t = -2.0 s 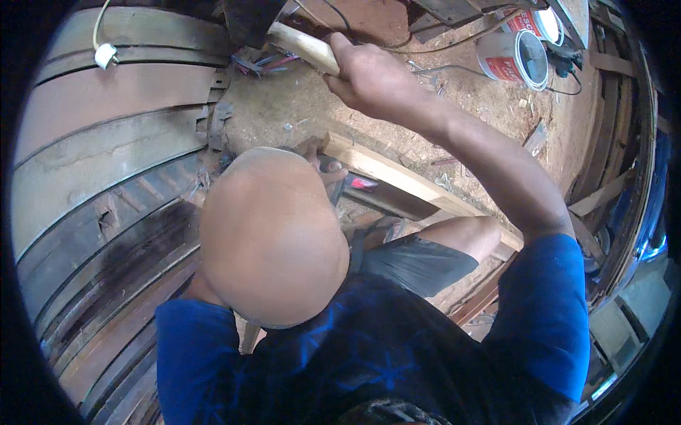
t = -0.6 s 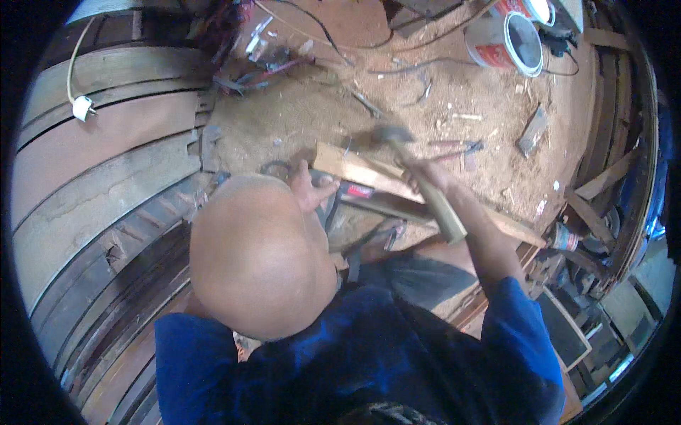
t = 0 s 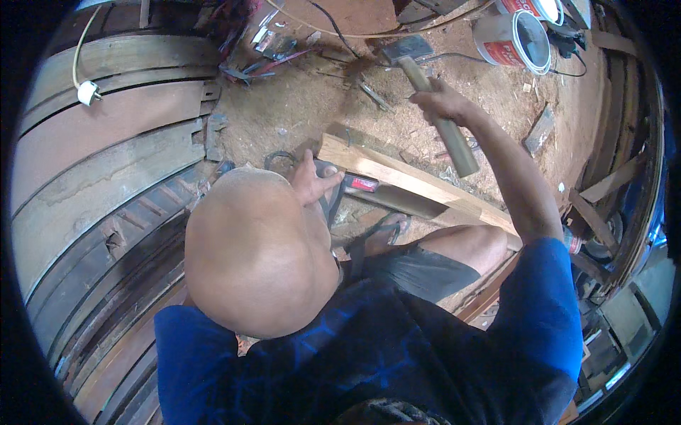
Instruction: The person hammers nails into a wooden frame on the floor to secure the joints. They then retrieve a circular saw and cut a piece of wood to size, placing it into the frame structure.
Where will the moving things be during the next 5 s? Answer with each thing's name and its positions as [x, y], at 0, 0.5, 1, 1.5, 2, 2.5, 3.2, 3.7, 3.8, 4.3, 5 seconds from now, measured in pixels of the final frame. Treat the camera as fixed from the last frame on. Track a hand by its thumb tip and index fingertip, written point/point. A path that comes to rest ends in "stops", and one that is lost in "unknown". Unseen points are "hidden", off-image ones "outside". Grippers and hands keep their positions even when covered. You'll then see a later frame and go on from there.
hatchet with wooden handle: [431, 101] [401, 136] [354, 144] [361, 147] [351, 120] [474, 181] [457, 137] [457, 137] [457, 134] [464, 119] [393, 157]
left hand: [339, 178]/[309, 155] [339, 174]/[308, 152] [343, 175]/[318, 152] [342, 175]/[321, 152] [339, 176]/[309, 155] [338, 180]/[305, 154] [336, 176]/[308, 146] [369, 105]/[375, 113] [351, 98]/[354, 104] [335, 143]/[322, 133] [332, 143]/[315, 127]
right hand: [411, 104]/[415, 97] [392, 152]/[398, 134] [391, 166]/[381, 143] [391, 167]/[390, 151] [384, 144]/[381, 122] [463, 182]/[465, 181] [383, 123]/[391, 124] [429, 114]/[439, 108] [447, 137]/[464, 123] [451, 108]/[457, 101] [396, 168]/[396, 151]

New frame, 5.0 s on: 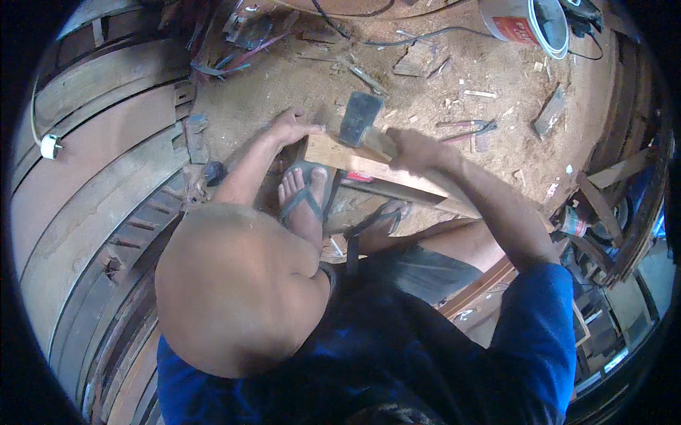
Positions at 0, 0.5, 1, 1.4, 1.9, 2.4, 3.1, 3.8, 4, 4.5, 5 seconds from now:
hatchet with wooden handle: [389, 149] [394, 114] [463, 191] [517, 330] [498, 360] [516, 375] [394, 413] outside outside outside [363, 421]
left hand: [322, 131]/[303, 112] [308, 118]/[302, 112] [286, 94]/[291, 70] [623, 165]/[609, 101] unknown
right hand: [393, 160]/[393, 139] [377, 138]/[380, 123] [447, 185]/[452, 179] [511, 316]/[508, 315] [486, 355]/[485, 355] [504, 378]/[498, 374] [395, 407]/[386, 399] [347, 417]/[339, 412] [342, 420]/[336, 417] outside [351, 420]/[352, 420]

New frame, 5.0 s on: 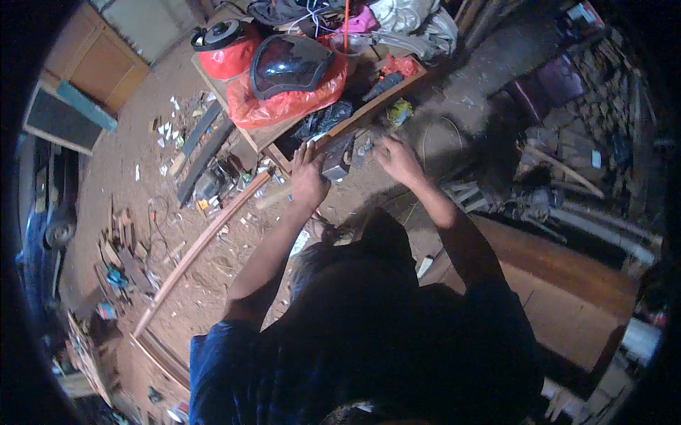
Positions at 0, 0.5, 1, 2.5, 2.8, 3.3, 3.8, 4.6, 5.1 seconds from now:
hatchet with wooden handle: [309, 183] [316, 167] [341, 191] [340, 217] [342, 217] [349, 237] [340, 216] [352, 229] [329, 228]
long steel nail: hidden hidden hidden [332, 135] hidden hidden hidden [299, 141] [326, 209]
wooden desk drawer: [346, 117] [348, 116] [359, 128] [348, 131] stops
small clear plastic bag: hidden hidden [318, 127] [318, 127] [318, 127] [304, 134] [322, 128] [326, 137] [326, 137]
left hand: [320, 175]/[324, 153] [325, 155]/[322, 143] [349, 186]/[343, 176] [349, 226]/[331, 218] [351, 225]/[334, 217] [360, 245]/[343, 239] [350, 224]/[334, 221] [360, 237]/[343, 235] [320, 220]/[333, 221]
right hand: [378, 154]/[379, 143] [372, 112]/[367, 105] [387, 132]/[385, 128] [326, 124]/[324, 126] [308, 154]/[297, 151] [303, 144]/[307, 135] [290, 147]/[297, 145] [305, 143]/[307, 141] [332, 206]/[326, 201]

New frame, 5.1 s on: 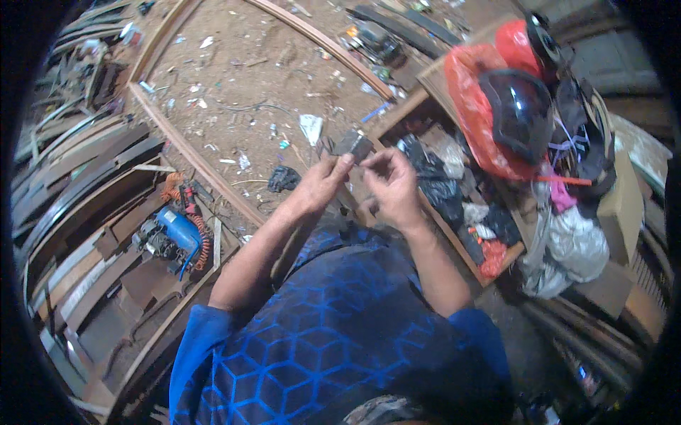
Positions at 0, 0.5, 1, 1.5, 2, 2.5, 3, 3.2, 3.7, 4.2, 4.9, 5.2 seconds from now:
hatchet with wooden handle: [338, 168] [241, 100] [144, 31] [132, 27] [131, 27] [124, 38] [132, 52] [138, 56] [130, 60] [127, 65] [130, 67] [132, 68]
long steel nail: [362, 164] hidden hidden hidden hidden hidden [115, 91] [128, 84] [137, 81] stops
left hand: [347, 156]/[346, 172] [218, 103]/[225, 106] [123, 110]/[131, 110] [155, 159]/[159, 159] [107, 111]/[109, 113] [91, 96]/[92, 98] [116, 90]/[118, 91] [127, 85]/[129, 86] [137, 81]/[138, 82] stops
right hand: [366, 170]/[371, 163] [233, 100]/[229, 104] [137, 33]/[142, 33] [127, 35]/[133, 30] [128, 34]/[132, 32] [121, 42]/[125, 41] [129, 55]/[134, 53] [135, 60]/[139, 58] [127, 63]/[132, 61] [124, 69]/[129, 67] [128, 71]/[132, 69] [129, 71]/[133, 68]

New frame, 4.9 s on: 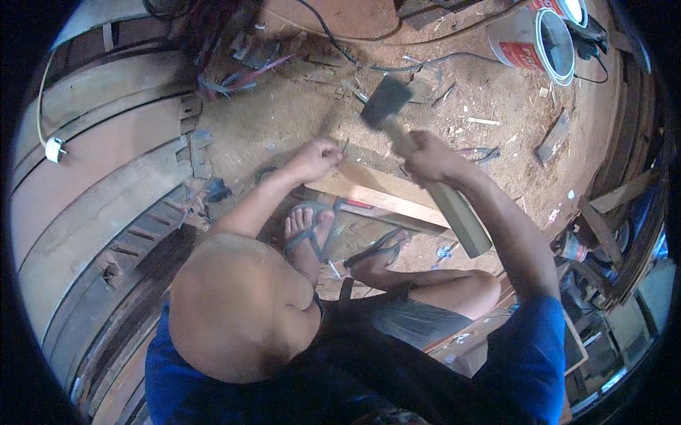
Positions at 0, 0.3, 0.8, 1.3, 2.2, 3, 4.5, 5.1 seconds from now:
hatchet with wooden handle: [417, 157] [407, 168] [417, 180] [385, 131] [484, 130] [427, 152] [481, 141] [533, 113]
left hand: [338, 156]/[337, 155] [331, 154]/[334, 156] [322, 149]/[329, 149] [321, 147]/[329, 148] [320, 148]/[326, 144] [319, 149]/[325, 146] stops
right hand: [395, 145]/[405, 148] [396, 154]/[406, 154] [396, 160]/[403, 159] [382, 134]/[392, 128] [479, 93]/[471, 109] [415, 132]/[415, 139] [478, 120]/[472, 121] [526, 85]/[517, 89]

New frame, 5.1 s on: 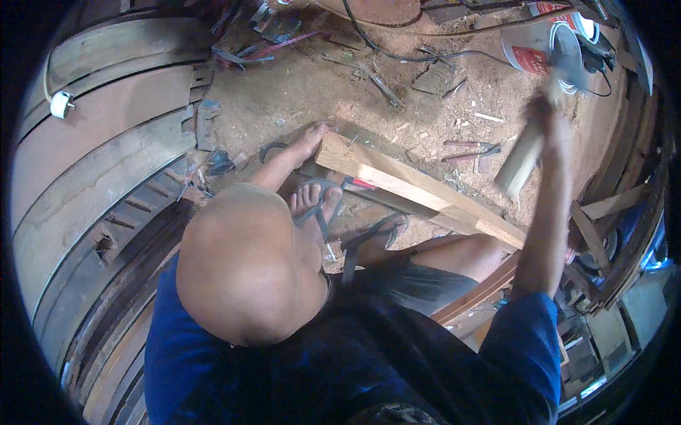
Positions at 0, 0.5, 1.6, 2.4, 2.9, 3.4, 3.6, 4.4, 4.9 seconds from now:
hatchet with wooden handle: [541, 119] [527, 155] [488, 128] [494, 112] [454, 127] [415, 156] [422, 141] [412, 173] [406, 187]
left hand: [328, 124]/[336, 125] [332, 123]/[339, 127] [328, 124]/[335, 125] [326, 123]/[334, 125] [335, 123]/[342, 123] [331, 124]/[338, 125] [330, 122]/[337, 123] [333, 125]/[340, 126] [330, 142]/[329, 136]
right hand: [537, 93]/[528, 95] [522, 125]/[512, 135] [484, 130]/[483, 142] [477, 113]/[477, 116] [444, 135]/[449, 141] [414, 177]/[418, 176] [412, 156]/[418, 155] [408, 191]/[413, 189] [396, 216]/[403, 203]

